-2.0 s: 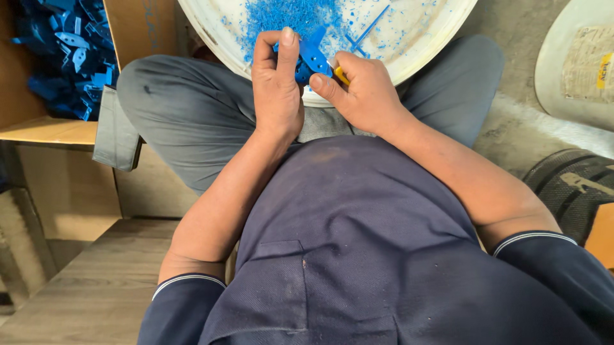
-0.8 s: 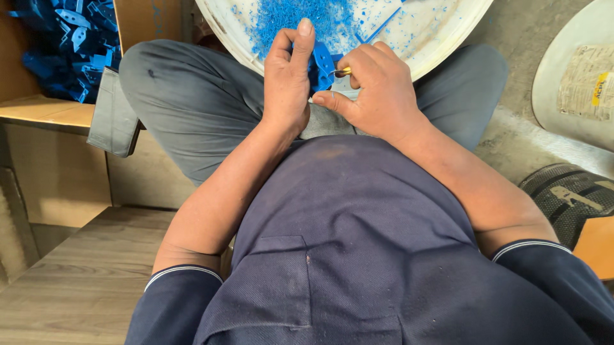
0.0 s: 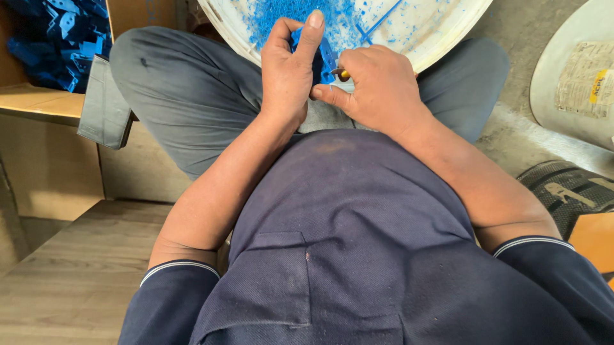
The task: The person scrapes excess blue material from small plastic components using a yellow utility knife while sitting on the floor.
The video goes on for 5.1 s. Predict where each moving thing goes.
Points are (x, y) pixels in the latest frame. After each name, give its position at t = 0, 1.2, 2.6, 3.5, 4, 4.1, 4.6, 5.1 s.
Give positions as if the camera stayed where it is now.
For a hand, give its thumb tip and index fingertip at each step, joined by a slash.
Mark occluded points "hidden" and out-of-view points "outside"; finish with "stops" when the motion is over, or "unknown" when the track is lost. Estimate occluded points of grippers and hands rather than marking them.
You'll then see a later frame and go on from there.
blue plastic component: (323, 59) (325, 66) (327, 71) (324, 79) stops
yellow utility knife: (344, 74) (350, 73) (357, 69) (348, 69) (351, 67) (350, 69) (349, 72) (345, 89)
left hand: (315, 18)/(313, 37) (313, 30)/(317, 34) (329, 37)/(320, 29) (320, 41)/(319, 44) (321, 42)/(318, 47) (323, 43)/(318, 47) (323, 41)/(317, 48) (320, 38)/(313, 45)
right hand: (312, 97)/(349, 78) (317, 98)/(354, 79) (337, 73)/(354, 72) (315, 117)/(345, 75) (316, 117)/(350, 70) (316, 116)/(348, 71) (315, 114)/(350, 78) (313, 109)/(350, 92)

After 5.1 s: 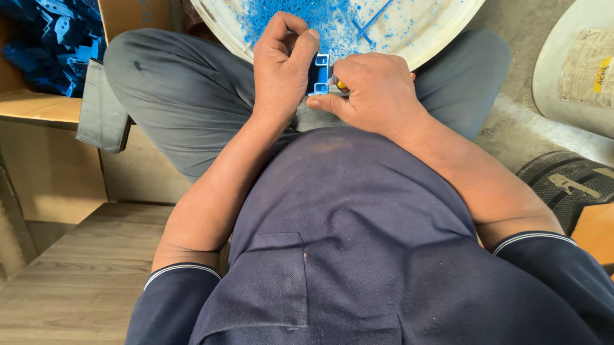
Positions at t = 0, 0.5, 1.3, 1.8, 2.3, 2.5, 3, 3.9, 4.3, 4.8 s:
blue plastic component: (319, 74) (318, 60) (321, 68) (322, 71) (322, 67) (325, 64) (317, 60) (320, 59) (314, 53) (320, 56)
yellow utility knife: (341, 84) (359, 56) (348, 60) (344, 67) (345, 68) (347, 78) (343, 56) (345, 64) (347, 59) (344, 68)
left hand: (313, 33)/(306, 41) (300, 17)/(309, 22) (306, 27)/(315, 52) (310, 26)/(314, 54) (313, 27)/(315, 58) (310, 28)/(307, 60) (296, 31)/(300, 57) (303, 26)/(302, 51) (304, 53)/(302, 46) (310, 64)/(309, 54)
right hand: (309, 106)/(345, 87) (334, 62)/(342, 56) (313, 92)/(344, 64) (311, 91)/(344, 71) (311, 96)/(349, 74) (320, 85)/(343, 89) (312, 82)/(343, 58) (315, 80)/(342, 67) (314, 81)/(341, 62) (312, 85)/(347, 79)

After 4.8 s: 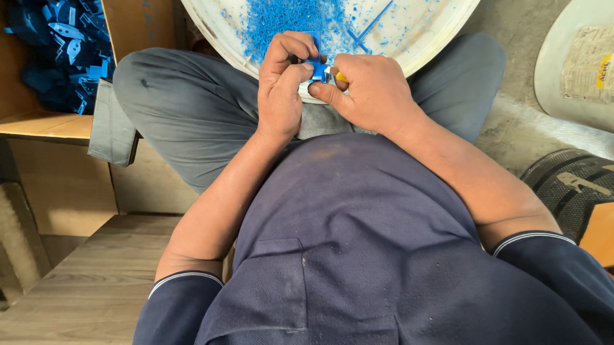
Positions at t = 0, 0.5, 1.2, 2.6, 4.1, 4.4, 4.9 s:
blue plastic component: (315, 65) (315, 61) (315, 84) (315, 78) (313, 74) (312, 66) (302, 54)
yellow utility knife: (340, 76) (340, 77) (333, 73) (335, 77) (334, 80) (332, 86) (347, 69)
left hand: (306, 74)/(304, 64) (305, 61)/(302, 56) (310, 47)/(310, 63) (312, 42)/(311, 64) (309, 36)/(309, 57) (304, 27)/(305, 50) (271, 27)/(278, 32)
right hand: (309, 94)/(343, 86) (310, 85)/(342, 84) (306, 128)/(333, 76) (309, 118)/(339, 81) (302, 116)/(335, 80) (301, 109)/(338, 88) (313, 89)/(345, 78)

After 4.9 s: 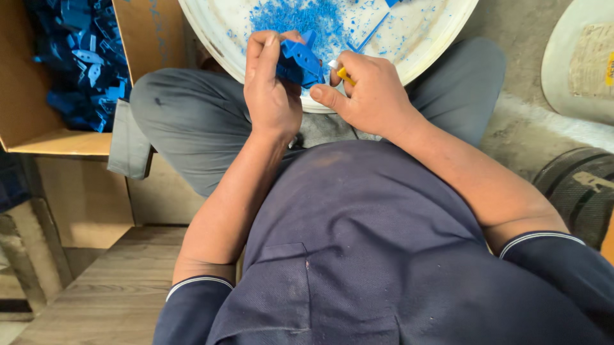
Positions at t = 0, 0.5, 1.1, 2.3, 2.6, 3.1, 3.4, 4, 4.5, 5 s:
blue plastic component: (300, 63) (309, 65) (308, 69) (310, 72) (312, 73) (314, 73) (314, 73) (316, 73) (314, 73) (320, 80)
yellow utility knife: (344, 75) (342, 81) hidden (344, 75) (339, 75) (339, 74) (340, 74) (338, 78) (344, 74) (340, 87)
left hand: (270, 40)/(277, 44) (281, 50)/(287, 49) (281, 45)/(289, 49) (296, 44)/(293, 52) (299, 44)/(296, 55) (302, 44)/(297, 56) (301, 43)/(297, 57) (310, 43)/(302, 56) (311, 42)/(300, 61) (328, 50)/(307, 67)
right hand: (312, 96)/(343, 83) (313, 90)/(341, 87) (337, 64)/(343, 65) (314, 104)/(332, 75) (312, 105)/(336, 75) (311, 104)/(337, 73) (310, 105)/(338, 75) (314, 100)/(340, 80) (314, 110)/(342, 77) (317, 117)/(347, 87)

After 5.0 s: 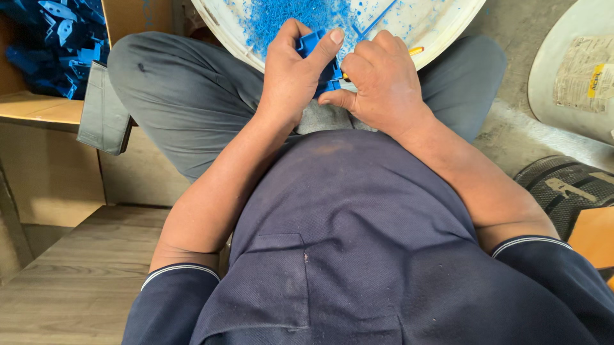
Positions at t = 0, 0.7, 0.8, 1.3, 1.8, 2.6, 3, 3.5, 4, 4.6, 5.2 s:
blue plastic component: (325, 65) (324, 67) (324, 66) (322, 72) (322, 70) (303, 28) (288, 23) (312, 35) (317, 33) (311, 30) (308, 26)
yellow utility knife: (346, 76) (347, 80) (347, 85) (357, 79) (378, 51) (350, 84) (349, 93) (333, 74) (338, 72) (344, 62) (346, 62)
left hand: (338, 34)/(312, 50) (329, 31)/(317, 46) (328, 30)/(317, 46) (323, 31)/(318, 48) (316, 35)/(311, 52) (271, 1)/(300, 16) outside (302, 8)/(292, 3) (304, 6)/(296, 3) (294, 4)/(287, 6) outside/(283, 2)
right hand: (319, 105)/(353, 76) (315, 106)/(354, 81) (316, 107)/(353, 87) (335, 82)/(331, 77) (356, 46)/(360, 54) (339, 41)/(330, 34) (346, 98)/(323, 80) (338, 90)/(325, 83) (341, 90)/(326, 82) (346, 81)/(342, 57) (350, 83)/(349, 56)

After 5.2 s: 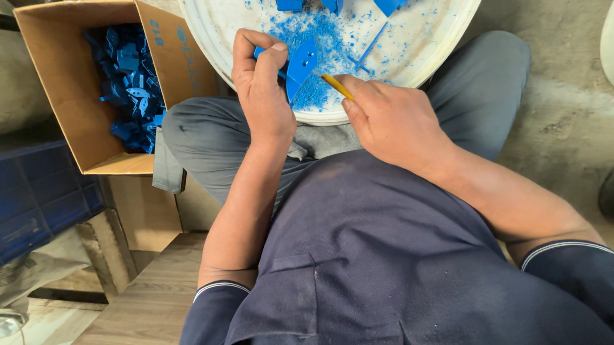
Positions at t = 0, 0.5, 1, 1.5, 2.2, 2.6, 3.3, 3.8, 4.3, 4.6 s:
blue plastic component: (298, 66) (296, 68) (291, 69) (304, 69) (303, 74) (283, 47) (279, 63) (302, 91) (293, 106) (297, 111)
yellow utility knife: (339, 87) (334, 88) (331, 93) (331, 97) (335, 99) (354, 82) (353, 68) (341, 56) (326, 114) (327, 118)
left hand: (277, 50)/(273, 54) (285, 48)/(274, 33) (278, 35)/(276, 50) (295, 40)/(285, 57) (290, 46)/(282, 56) (265, 34)/(260, 40) (257, 42)/(261, 50) (316, 113)/(303, 65) (320, 140)/(305, 92) (323, 141)/(311, 101)
right hand: (346, 105)/(341, 81) (335, 105)/(331, 76) (335, 111)/(334, 90) (336, 109)/(344, 107) (336, 113)/(342, 108) (352, 97)/(354, 84) (347, 85)/(346, 76) (331, 76)/(334, 74) (329, 122)/(327, 109) (328, 127)/(332, 112)

